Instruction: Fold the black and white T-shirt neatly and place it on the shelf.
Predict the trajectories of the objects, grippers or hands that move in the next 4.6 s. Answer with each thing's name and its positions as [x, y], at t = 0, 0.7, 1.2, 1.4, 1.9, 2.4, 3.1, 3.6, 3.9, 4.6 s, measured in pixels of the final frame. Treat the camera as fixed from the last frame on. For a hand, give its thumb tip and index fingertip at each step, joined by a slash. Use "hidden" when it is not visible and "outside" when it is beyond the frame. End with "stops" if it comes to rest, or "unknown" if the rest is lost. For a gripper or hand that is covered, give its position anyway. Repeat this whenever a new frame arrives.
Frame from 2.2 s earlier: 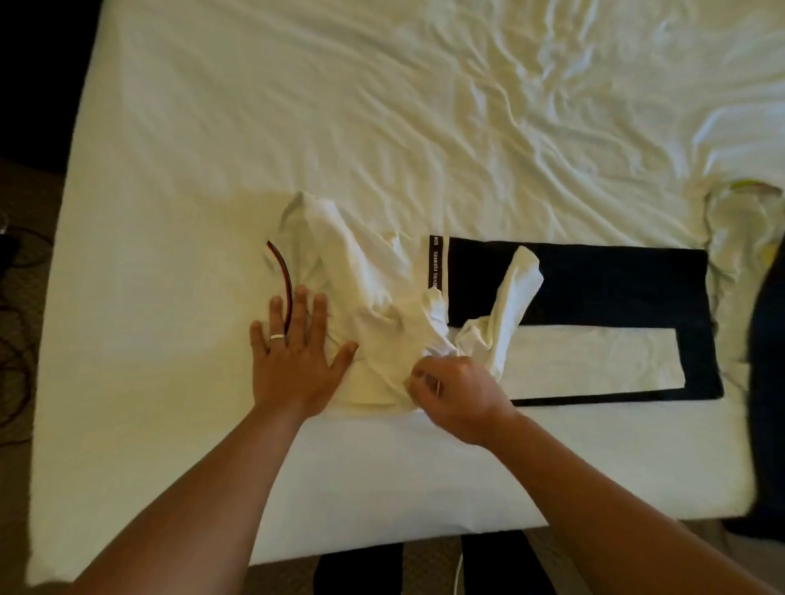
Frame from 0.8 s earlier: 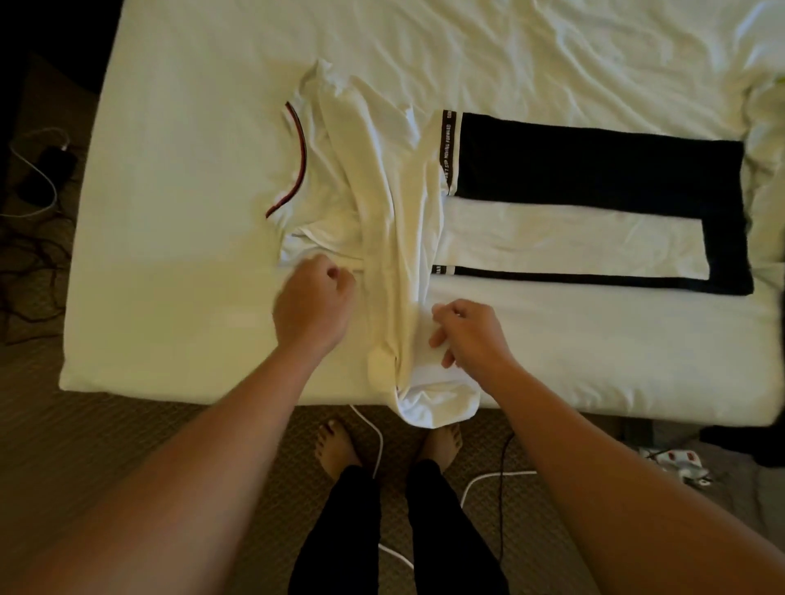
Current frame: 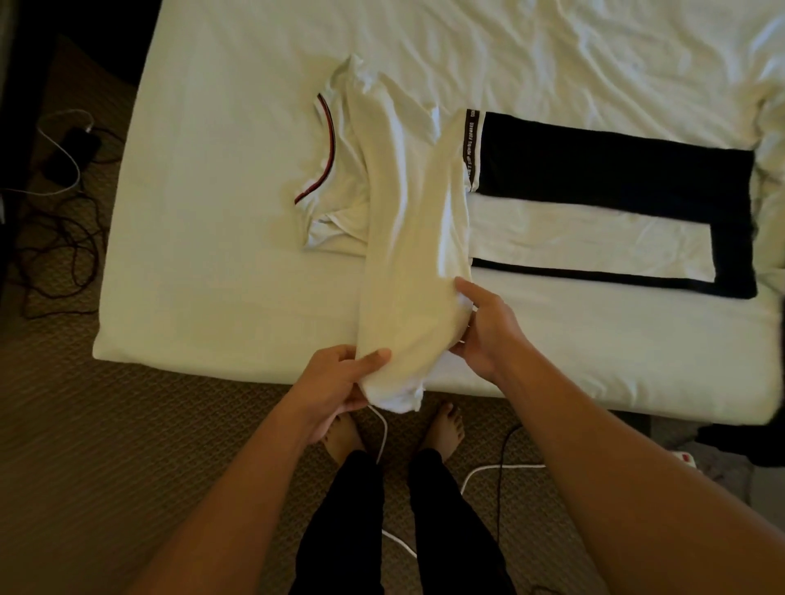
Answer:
black and white long-sleeved T-shirt: [491, 202] [490, 205] [498, 201] [499, 193] [473, 180] [474, 170] [471, 191] [481, 190] stops
left hand: [387, 350]/[385, 358] [363, 393]/[358, 405] [360, 295]/[350, 308] [340, 269]/[332, 288] [326, 90]/[318, 85] [325, 78]/[324, 81] [335, 70]/[326, 78] [361, 132]/[357, 97] [370, 139]/[370, 102] [364, 199]/[374, 162]
right hand: [449, 287]/[444, 293] [441, 377]/[449, 389] [467, 300]/[475, 311] [458, 253]/[464, 261] [365, 155]/[368, 152] [369, 174]/[358, 185] [447, 104]/[450, 115] [440, 162]/[447, 130] [419, 180]/[432, 142] [357, 311]/[375, 317]

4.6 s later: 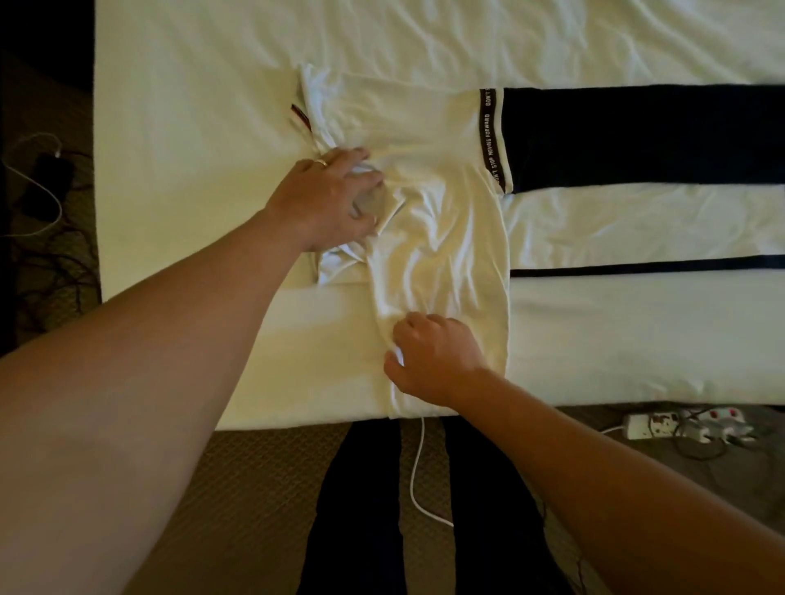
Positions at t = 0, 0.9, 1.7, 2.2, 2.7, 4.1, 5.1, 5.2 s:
black and white long-sleeved T-shirt: [515, 190] [547, 193] [567, 184] [585, 181] [572, 186] [562, 175] [533, 175] [534, 179]
left hand: [374, 216]/[379, 169] [436, 172]/[411, 161] [494, 151]/[471, 121] [541, 83]/[526, 78] [572, 174]/[544, 129] [484, 163]/[465, 132] [424, 155]/[412, 128] [419, 148]/[398, 118]
right hand: [386, 349]/[406, 349] [468, 336]/[470, 303] [714, 145]/[736, 134] outside outside [565, 193]/[575, 174] [495, 194]/[498, 181] [483, 197]/[491, 176]

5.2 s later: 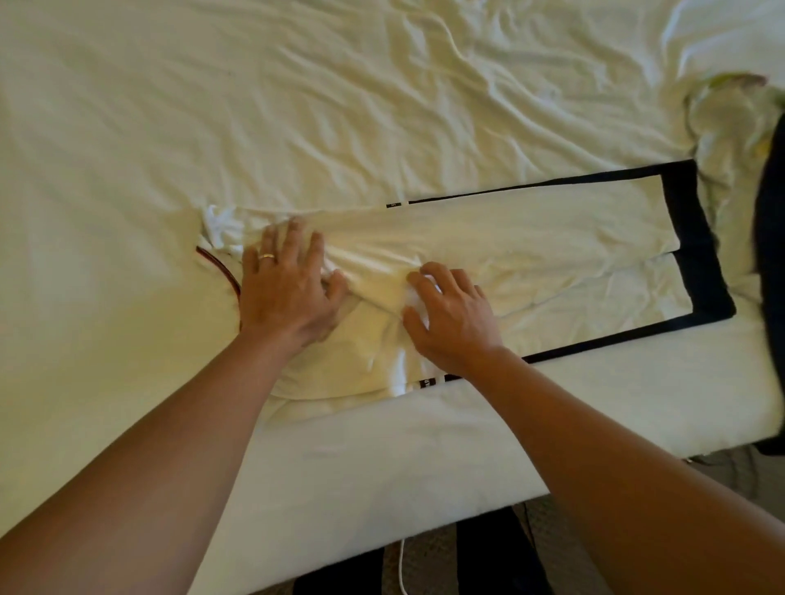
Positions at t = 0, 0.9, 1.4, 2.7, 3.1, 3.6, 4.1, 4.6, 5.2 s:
black and white long-sleeved T-shirt: [454, 285] [479, 282] [481, 281] [411, 287] [360, 309] [361, 309] [363, 300] [360, 303] [355, 302]
left hand: [337, 271]/[313, 238] [485, 273]/[446, 235] [565, 273]/[536, 230] [425, 258]/[435, 239] [229, 296]/[259, 296] [240, 245]/[238, 266] [232, 238]/[194, 223] [313, 279]/[272, 238] [297, 265]/[265, 213]
right hand: [408, 310]/[413, 283] [657, 225]/[669, 196] [677, 229]/[680, 234] [510, 269]/[512, 227] [392, 317]/[402, 259] [385, 218]/[378, 202] [385, 221]/[387, 199] [424, 261]/[434, 216] [416, 236]/[410, 197]

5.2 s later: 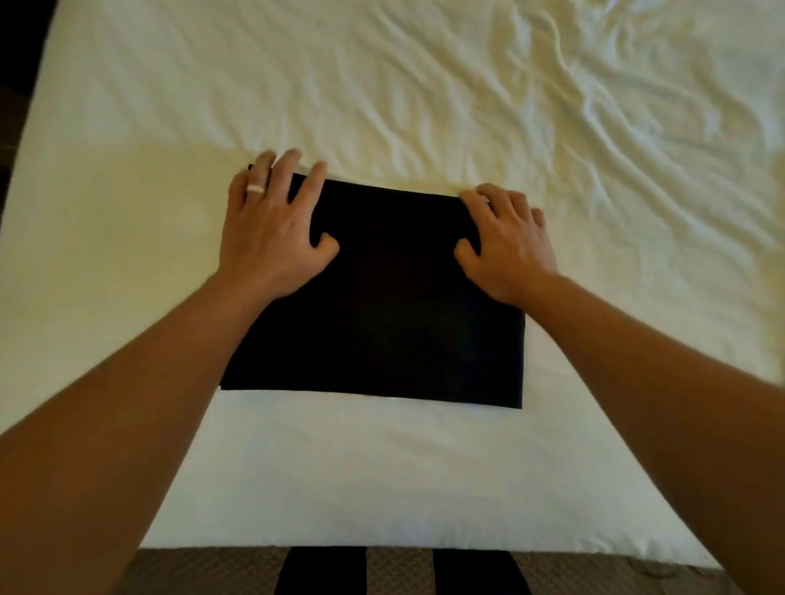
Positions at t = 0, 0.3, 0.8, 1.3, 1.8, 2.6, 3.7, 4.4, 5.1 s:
black and white long-sleeved T-shirt: [378, 290] [378, 298] [394, 75] [380, 345] [380, 351] [380, 361] hidden hidden hidden
left hand: [330, 234]/[314, 173] [333, 217]/[309, 210] [241, 30]/[193, 6] [299, 465]/[300, 462] [287, 247]/[267, 234] [278, 355]/[280, 353] unknown
right hand: [460, 239]/[466, 197] [470, 238]/[485, 236] [611, 86]/[618, 104] [480, 453]/[488, 442] [468, 249]/[469, 237] [483, 339]/[492, 331] unknown

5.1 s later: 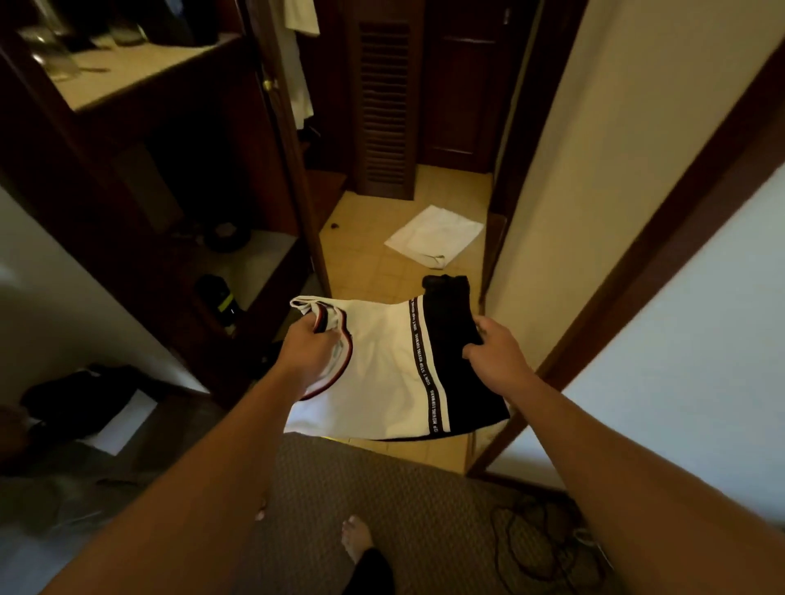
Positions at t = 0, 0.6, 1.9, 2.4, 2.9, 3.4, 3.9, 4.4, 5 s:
black and white long-sleeved T-shirt: [392, 366] [401, 236] [366, 127] [328, 101] [286, 102] [268, 145] [254, 165] [230, 164] [230, 186]
left hand: [334, 334]/[342, 321] [360, 183]/[364, 181] [338, 88]/[336, 86] [306, 57]/[302, 59] [267, 58]/[263, 58] [257, 110]/[258, 110] [251, 138]/[253, 137] [228, 140]/[218, 134] [235, 170]/[219, 176]
right hand: [468, 349]/[456, 319] [452, 207]/[443, 194] [391, 84]/[384, 77] [350, 54]/[343, 49] [301, 50]/[292, 46] [279, 99]/[271, 97] [273, 126]/[267, 125] [256, 124]/[248, 122] [253, 147]/[253, 149]

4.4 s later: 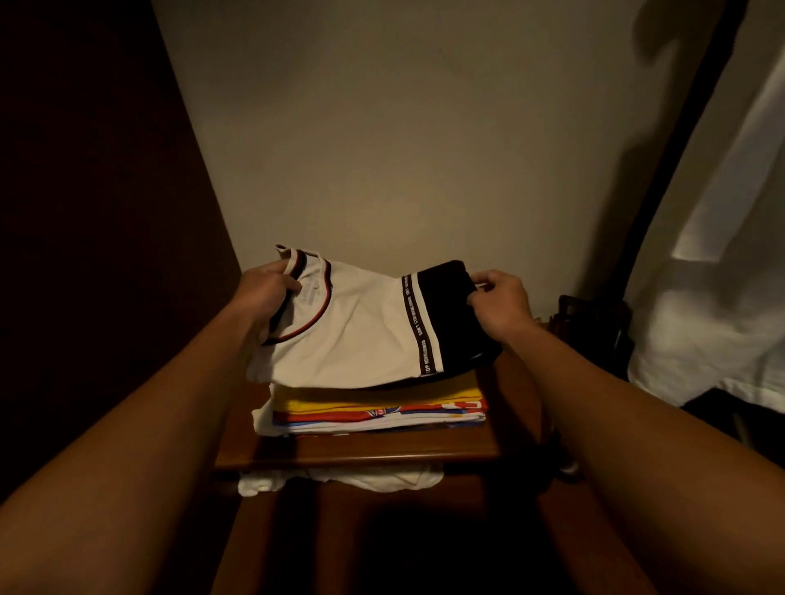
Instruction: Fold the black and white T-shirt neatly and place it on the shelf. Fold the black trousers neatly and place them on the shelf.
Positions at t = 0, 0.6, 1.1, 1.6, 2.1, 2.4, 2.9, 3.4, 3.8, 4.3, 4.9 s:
black and white long-sleeved T-shirt: [374, 329] [375, 359] [377, 360] [368, 356] [368, 356] [368, 356] [368, 356] [368, 356] [368, 356] hidden hidden
left hand: [298, 289]/[303, 260] [316, 355]/[300, 338] [312, 341]/[296, 322] [357, 367]/[338, 345] [352, 346]/[335, 332] [243, 220]/[234, 205] unknown
right hand: [475, 297]/[469, 278] [457, 337]/[461, 339] [445, 331]/[457, 313] [405, 360]/[413, 326] [430, 340]/[430, 337] [367, 187]/[378, 208] unknown

